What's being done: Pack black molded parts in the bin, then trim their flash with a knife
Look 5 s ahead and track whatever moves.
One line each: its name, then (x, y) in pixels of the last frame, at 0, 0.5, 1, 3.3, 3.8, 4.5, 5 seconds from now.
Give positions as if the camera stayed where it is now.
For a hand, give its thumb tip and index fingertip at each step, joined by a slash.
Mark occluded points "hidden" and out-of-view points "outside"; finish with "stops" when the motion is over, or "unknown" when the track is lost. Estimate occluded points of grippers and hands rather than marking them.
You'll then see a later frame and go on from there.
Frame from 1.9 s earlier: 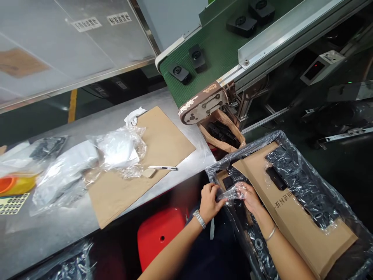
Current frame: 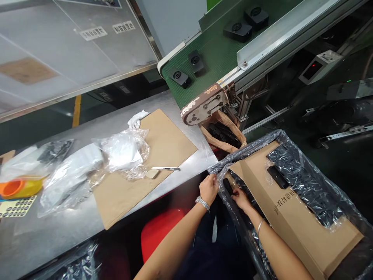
small clear plastic bag: (222, 182) (228, 183) (236, 186) (231, 187) hidden hidden hidden
black molded part: (228, 187) (241, 189) (240, 207) (232, 189) hidden hidden hidden
printed cardboard divider sheet: (291, 205) (291, 205) (291, 205) (291, 205) (295, 210) (301, 210) (302, 212)
left hand: (215, 179)/(217, 177) (223, 180)/(220, 178) (234, 181)/(231, 178) (241, 208)/(245, 205) (247, 186)/(247, 186) (259, 182)/(259, 184) (262, 182)/(262, 184)
right hand: (231, 192)/(231, 190) (239, 196)/(240, 196) (249, 211)/(244, 206) (237, 186)/(235, 184) unknown

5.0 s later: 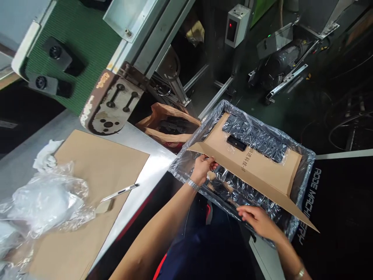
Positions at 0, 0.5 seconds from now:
left hand: (214, 155)/(216, 157) (204, 169)/(197, 164)
right hand: (243, 211)/(237, 210) (224, 202)/(222, 194)

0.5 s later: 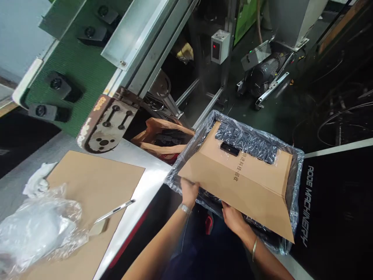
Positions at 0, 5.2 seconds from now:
black molded part: (230, 149) (228, 175)
left hand: (199, 178)/(192, 172) (213, 171)/(209, 170)
right hand: (222, 209)/(219, 201) (235, 178)/(235, 179)

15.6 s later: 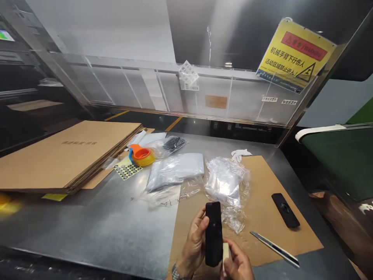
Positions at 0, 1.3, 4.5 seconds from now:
black molded part: (213, 233) outside (196, 247)
beige wedge-shaped block: hidden (222, 279) (264, 216)
left hand: (208, 219)/(210, 204) outside (198, 232)/(204, 235)

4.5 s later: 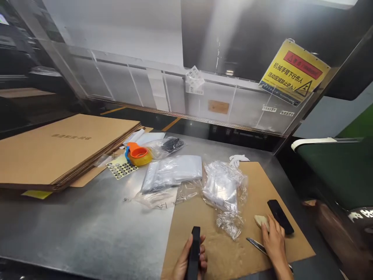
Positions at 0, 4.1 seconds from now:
black molded part: (194, 253) (181, 245)
silver utility knife: (263, 250) outside
left hand: (196, 237)/(202, 241) (163, 246)/(167, 222)
right hand: (264, 226)/(265, 219) outside/(214, 268)

